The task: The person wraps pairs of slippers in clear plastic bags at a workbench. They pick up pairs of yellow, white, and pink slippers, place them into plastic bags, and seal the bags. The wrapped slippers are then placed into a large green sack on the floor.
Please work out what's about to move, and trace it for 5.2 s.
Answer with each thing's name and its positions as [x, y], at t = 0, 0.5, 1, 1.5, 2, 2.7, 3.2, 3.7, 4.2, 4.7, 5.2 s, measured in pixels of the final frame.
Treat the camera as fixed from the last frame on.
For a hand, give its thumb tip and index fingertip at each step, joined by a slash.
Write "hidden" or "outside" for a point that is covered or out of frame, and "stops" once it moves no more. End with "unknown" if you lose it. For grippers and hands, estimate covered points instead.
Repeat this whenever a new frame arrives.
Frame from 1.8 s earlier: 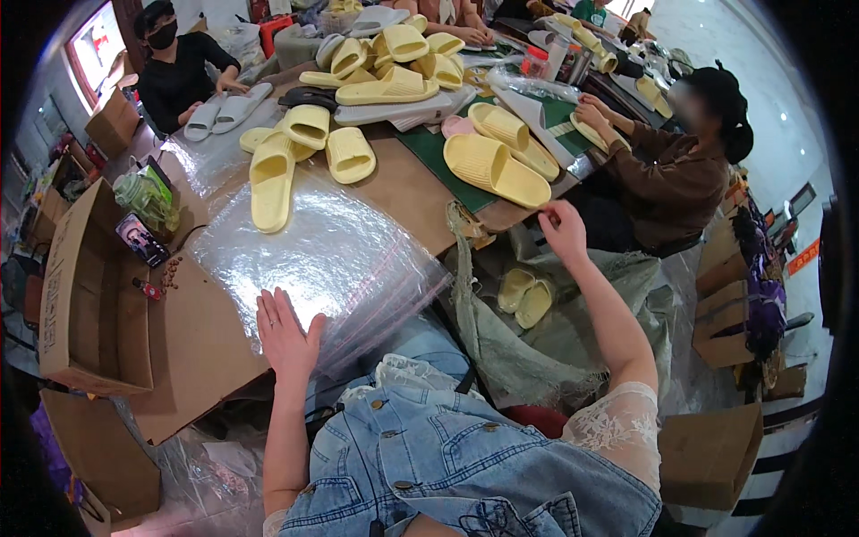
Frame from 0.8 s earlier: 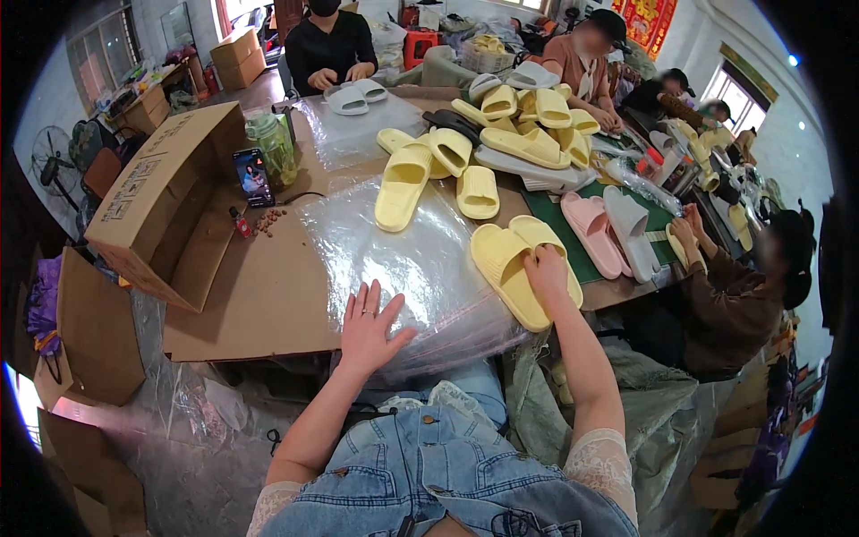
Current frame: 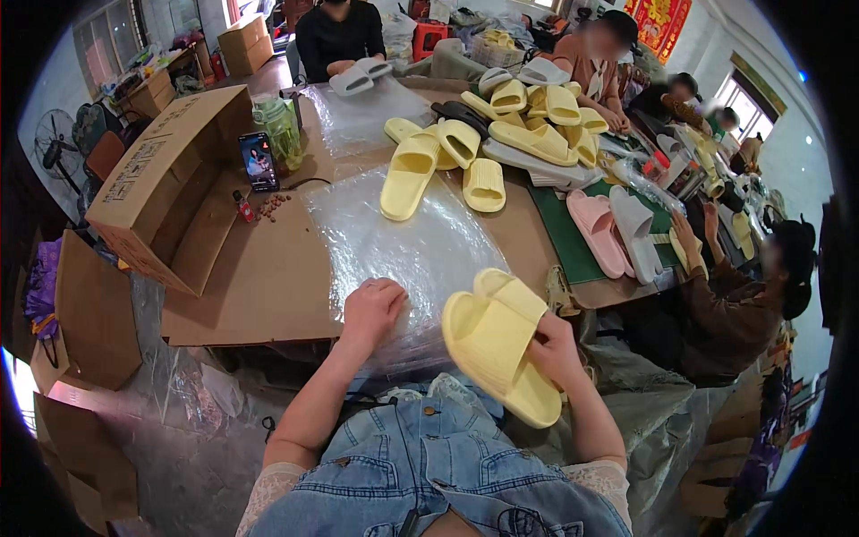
pair of yellow slippers: [502, 342] [472, 363] [437, 317] [438, 300] [464, 278] [427, 257] [425, 244] stops
clear plastic bag: [407, 262] [414, 269] [419, 267] [424, 269] [446, 265] [422, 267] [421, 265] [425, 271] [425, 268] [421, 258] [421, 257]
left hand: [404, 299]/[400, 295] [402, 298]/[400, 294] [416, 323]/[415, 315] [412, 348]/[412, 341] [445, 386]/[449, 376] [438, 371]/[442, 364] [403, 355]/[405, 341] [353, 349]/[396, 319] [354, 339]/[355, 333] [352, 305]/[350, 313] [353, 304]/[346, 313]
right hand: [521, 335]/[517, 321] [491, 358]/[498, 350] [440, 313]/[453, 312] [448, 296]/[459, 299] [480, 285]/[489, 285] [429, 249]/[440, 257] [427, 269]/[440, 247] [529, 338]/[522, 316] [500, 326]/[498, 323] [501, 275]/[509, 282] [411, 319]/[415, 280]

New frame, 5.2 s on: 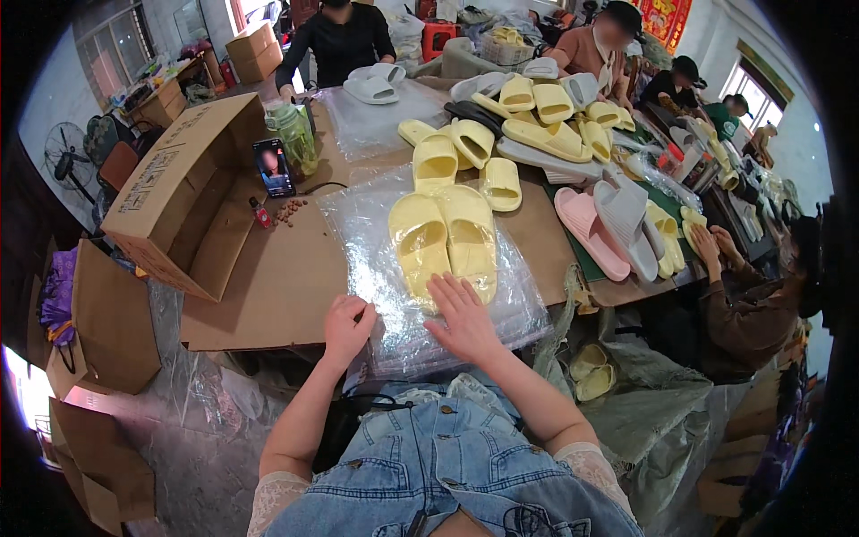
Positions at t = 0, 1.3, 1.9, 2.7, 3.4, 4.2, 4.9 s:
left hand: [371, 307]/[365, 316] [417, 329]/[407, 286] [383, 303]/[373, 275] [297, 224]/[295, 222] outside outside [464, 302]/[460, 254]
right hand: [429, 320]/[433, 281] [464, 299]/[479, 265] [455, 280]/[472, 260] stops

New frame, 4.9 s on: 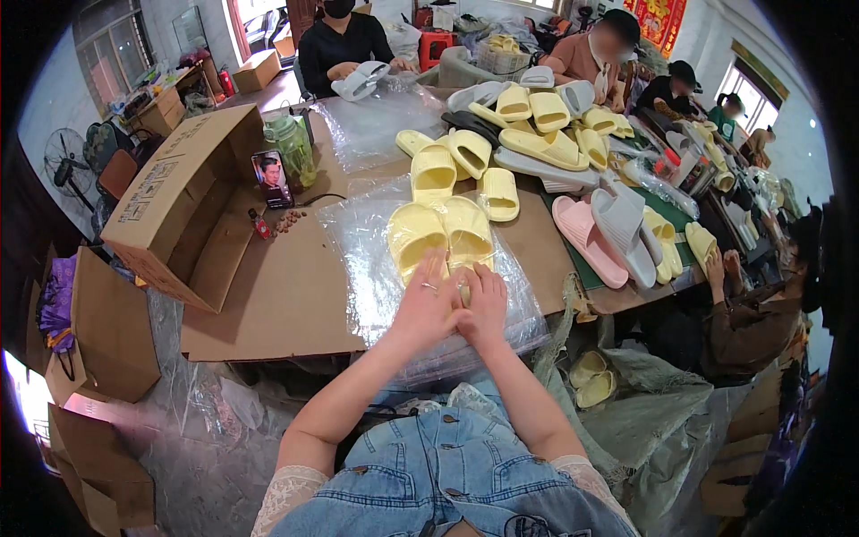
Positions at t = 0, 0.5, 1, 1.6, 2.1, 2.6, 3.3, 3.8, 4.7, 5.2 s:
left hand: [464, 313]/[459, 265] [428, 299]/[420, 276] [423, 296]/[419, 277] stops

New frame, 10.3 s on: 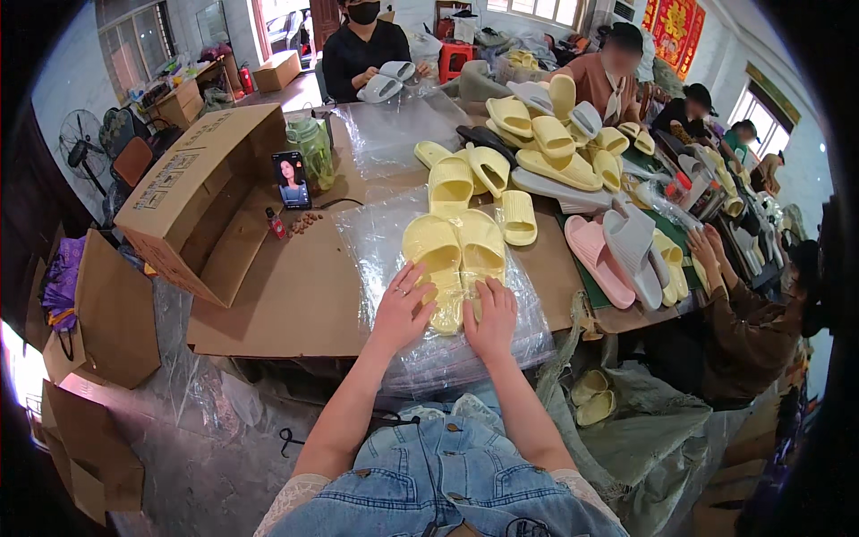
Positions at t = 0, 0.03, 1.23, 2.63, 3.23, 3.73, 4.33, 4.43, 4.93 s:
left hand: [431, 304]/[432, 288] [431, 304]/[432, 288] [432, 305]/[432, 288] [432, 305]/[431, 288] [432, 304]/[432, 288] [432, 305]/[432, 288] [421, 296]/[418, 280] [414, 291]/[407, 273] [414, 288]/[396, 261]
right hand: [467, 304]/[481, 285] [467, 304]/[481, 285] [467, 304]/[480, 285] [467, 304]/[481, 284] [467, 303]/[480, 285] [467, 304]/[480, 284] [448, 278]/[475, 259] [439, 271]/[469, 254] [451, 264]/[468, 263]

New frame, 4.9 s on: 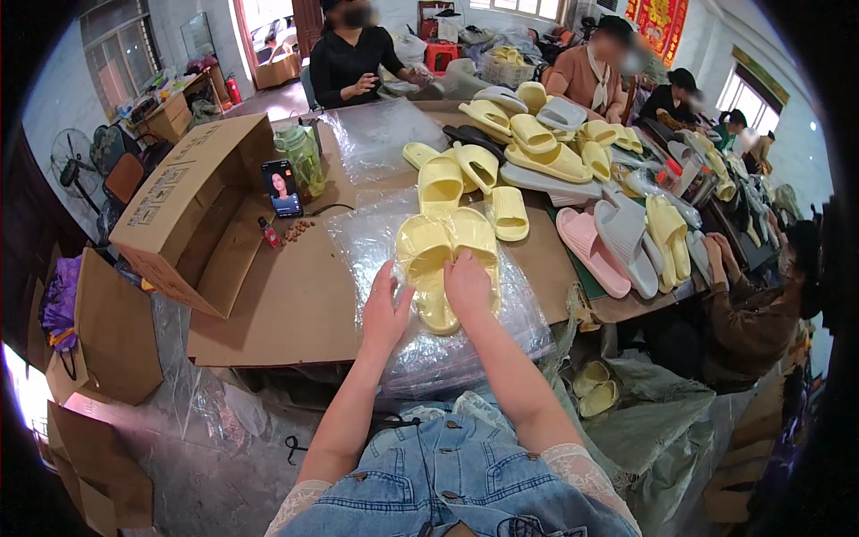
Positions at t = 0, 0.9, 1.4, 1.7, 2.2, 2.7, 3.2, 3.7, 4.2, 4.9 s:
pair of yellow slippers: [448, 267] [465, 284] [595, 393] [626, 400] [606, 375] hidden hidden hidden hidden hidden
clear plastic bag: [446, 274] [463, 288] [595, 393] [627, 401] [606, 375] hidden hidden hidden hidden hidden
light grey slipper: [625, 246] [625, 246] [625, 246] [625, 246] [621, 243] [529, 241] [471, 297] [471, 297] [471, 297] [465, 317]
light grey slipper: [640, 234] [640, 234] [640, 234] [640, 234] [640, 234] [580, 235] [534, 254] [518, 248] [505, 259] [508, 291]
left hand: [409, 289]/[390, 263] [403, 294]/[404, 286] [404, 296]/[404, 287] [400, 295]/[401, 286] [403, 297]/[404, 289] stops
right hand: [445, 263]/[462, 261] [467, 277]/[480, 278] [612, 387]/[618, 388] [644, 377]/[652, 382] [612, 242]/[620, 247] [516, 250]/[519, 241] [495, 280]/[503, 268] [505, 263]/[514, 261] [483, 274]/[493, 260] [485, 302]/[498, 301]

